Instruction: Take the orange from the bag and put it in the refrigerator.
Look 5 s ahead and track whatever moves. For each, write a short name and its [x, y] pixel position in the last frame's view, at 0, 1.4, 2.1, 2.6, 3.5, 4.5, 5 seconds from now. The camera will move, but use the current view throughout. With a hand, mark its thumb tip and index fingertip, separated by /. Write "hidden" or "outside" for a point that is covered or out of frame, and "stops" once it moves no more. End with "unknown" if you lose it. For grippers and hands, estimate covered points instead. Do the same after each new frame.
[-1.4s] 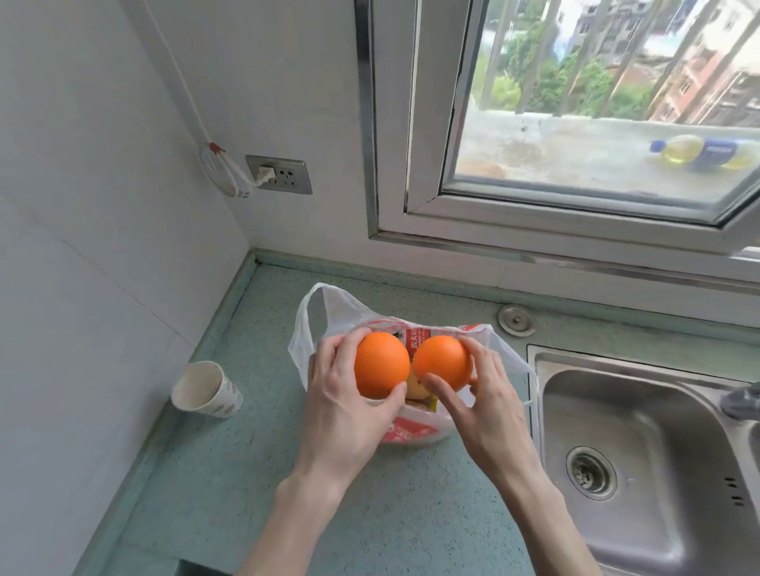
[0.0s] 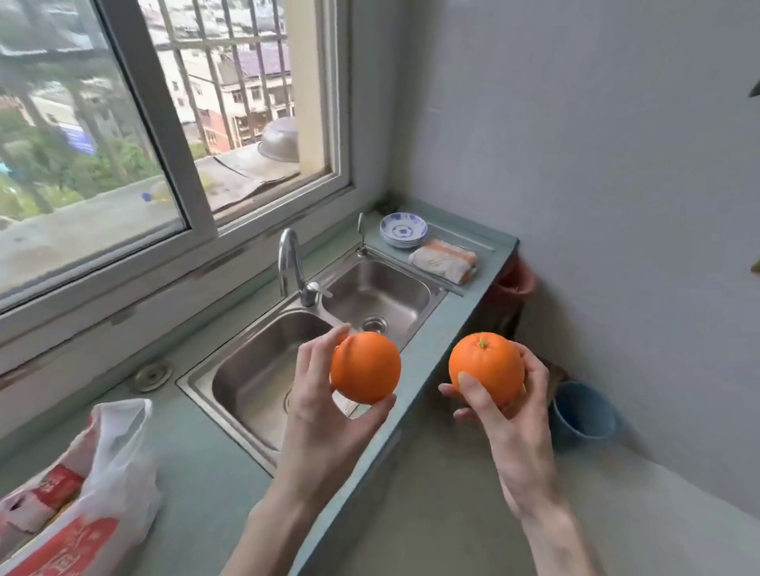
orange: [365, 367] outside outside outside hidden hidden hidden
orange: [486, 369] outside outside outside hidden hidden hidden
left hand: [391, 401]/[356, 333] outside outside outside unknown
right hand: [458, 376]/[502, 343] outside outside unknown

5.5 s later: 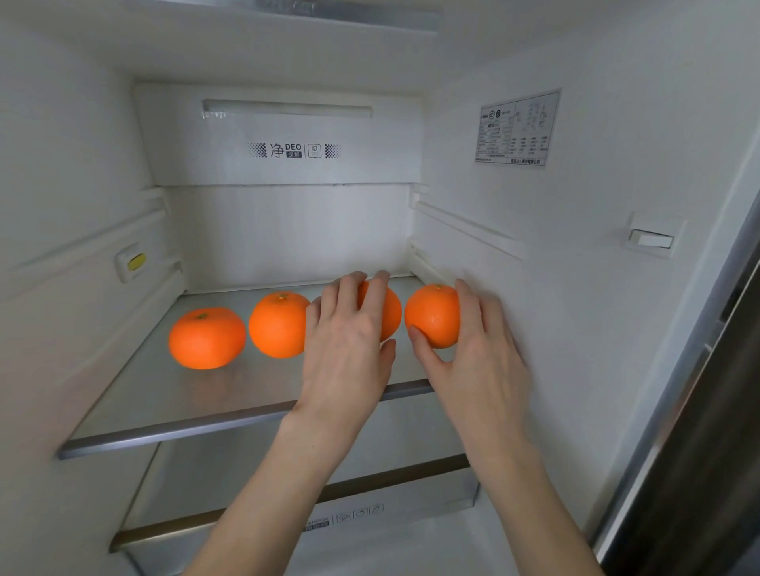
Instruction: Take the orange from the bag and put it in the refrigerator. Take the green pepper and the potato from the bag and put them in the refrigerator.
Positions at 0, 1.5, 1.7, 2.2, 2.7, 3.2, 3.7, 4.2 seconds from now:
left hand: [386, 342]/[381, 274] [381, 356]/[399, 275] [393, 354]/[395, 277] [368, 353]/[364, 298] [362, 354]/[347, 313] [373, 421]/[360, 360] outside unknown
right hand: [413, 331]/[461, 287] [414, 338]/[481, 280] [415, 335]/[480, 279] [426, 343]/[495, 292] [407, 344]/[469, 296] [427, 422]/[478, 347] unknown

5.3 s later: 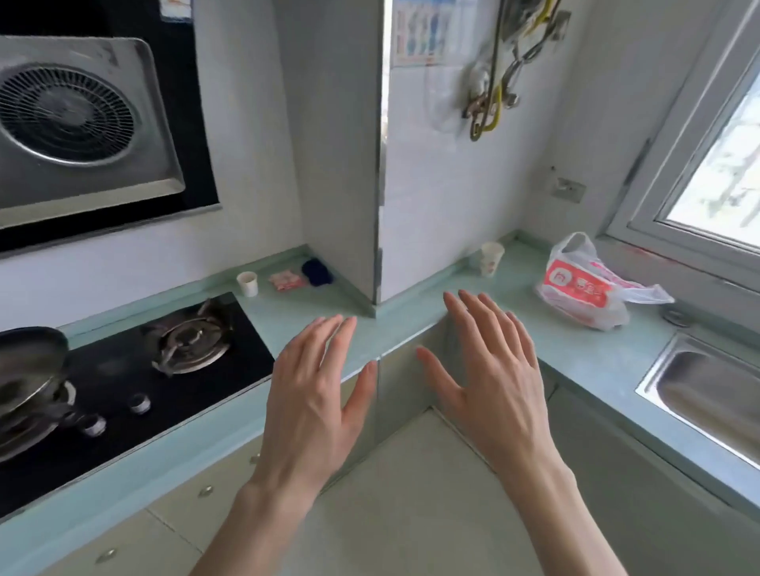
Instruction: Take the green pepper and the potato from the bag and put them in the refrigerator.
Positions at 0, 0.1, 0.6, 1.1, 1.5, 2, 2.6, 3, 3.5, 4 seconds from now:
left hand: [367, 360]/[346, 319] [412, 339]/[395, 300] [546, 257]/[533, 240] [565, 231]/[557, 221] [571, 230]/[567, 223] [582, 234]/[578, 231] [580, 266]/[579, 269] [571, 268]/[567, 269] [583, 279]/[581, 280] [560, 282]/[565, 271]
right hand: [426, 345]/[455, 296] [471, 330]/[501, 287] [595, 270]/[620, 246] [605, 249]/[626, 236] [608, 238]/[631, 232] [618, 240]/[634, 235] [604, 267]/[604, 270] [597, 281]/[599, 279] [588, 289]/[592, 293] [585, 295]/[596, 291]

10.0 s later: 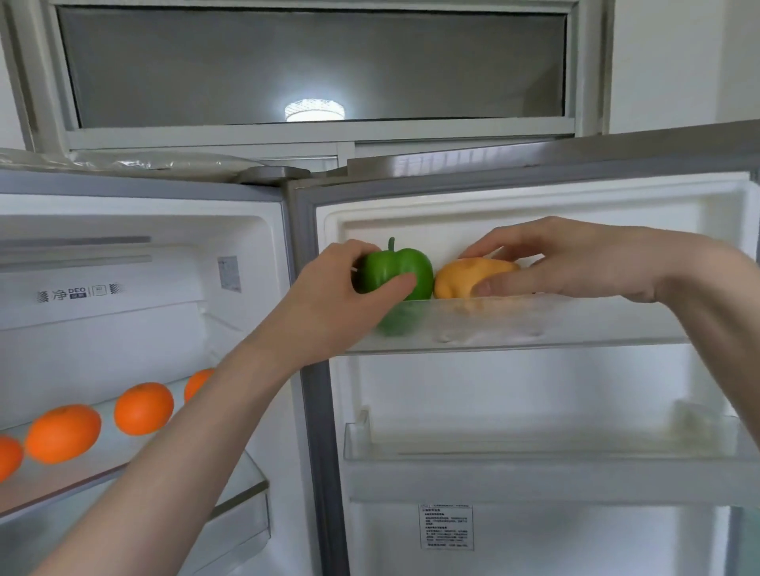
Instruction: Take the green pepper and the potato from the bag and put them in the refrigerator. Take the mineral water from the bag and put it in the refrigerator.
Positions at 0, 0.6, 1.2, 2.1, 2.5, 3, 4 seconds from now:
green bell pepper: [395, 289] [394, 287] [370, 299] hidden hidden hidden hidden
left hand: [409, 275]/[389, 253] [398, 270]/[377, 235] [330, 415]/[316, 350] unknown
right hand: [479, 294]/[459, 273] [481, 280]/[463, 263] [500, 394]/[496, 327] unknown

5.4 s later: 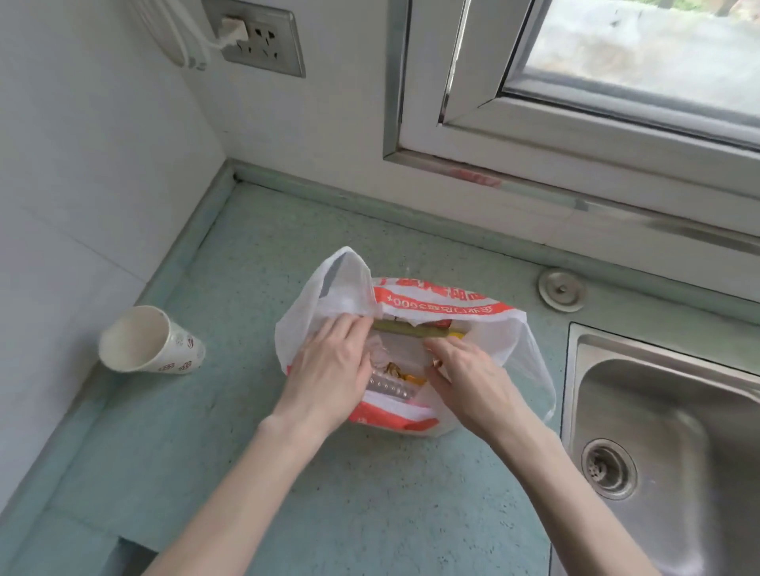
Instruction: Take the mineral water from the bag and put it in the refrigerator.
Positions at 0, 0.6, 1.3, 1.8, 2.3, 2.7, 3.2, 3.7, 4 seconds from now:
water bottle with red cap and label: hidden [421, 306] [416, 300] [434, 327] [459, 333] [442, 344] [436, 346] [507, 384] [577, 421]
clear water bottle with red cap: [389, 386] [389, 386] [384, 383] [383, 398] [406, 420] [397, 424] [406, 417] [421, 420] [447, 432]
white and red plastic bag: [410, 354] [404, 348] [405, 349] [398, 362] [408, 380] [397, 391] [389, 397] [389, 417] [389, 417]
left hand: [364, 351]/[370, 318] [369, 351]/[364, 291] [371, 381]/[376, 348] [345, 404]/[359, 367] [381, 425]/[380, 406] [390, 400]/[390, 406] [397, 429]/[384, 385] [456, 429]/[429, 382] [490, 433]/[468, 392]
right hand: [430, 370]/[424, 343] [433, 350]/[438, 308] [430, 320]/[426, 280] [424, 337]/[460, 337] [426, 343]/[460, 338] [412, 352]/[447, 335] [417, 361]/[454, 351] [487, 406]/[515, 390] [567, 449]/[576, 429]

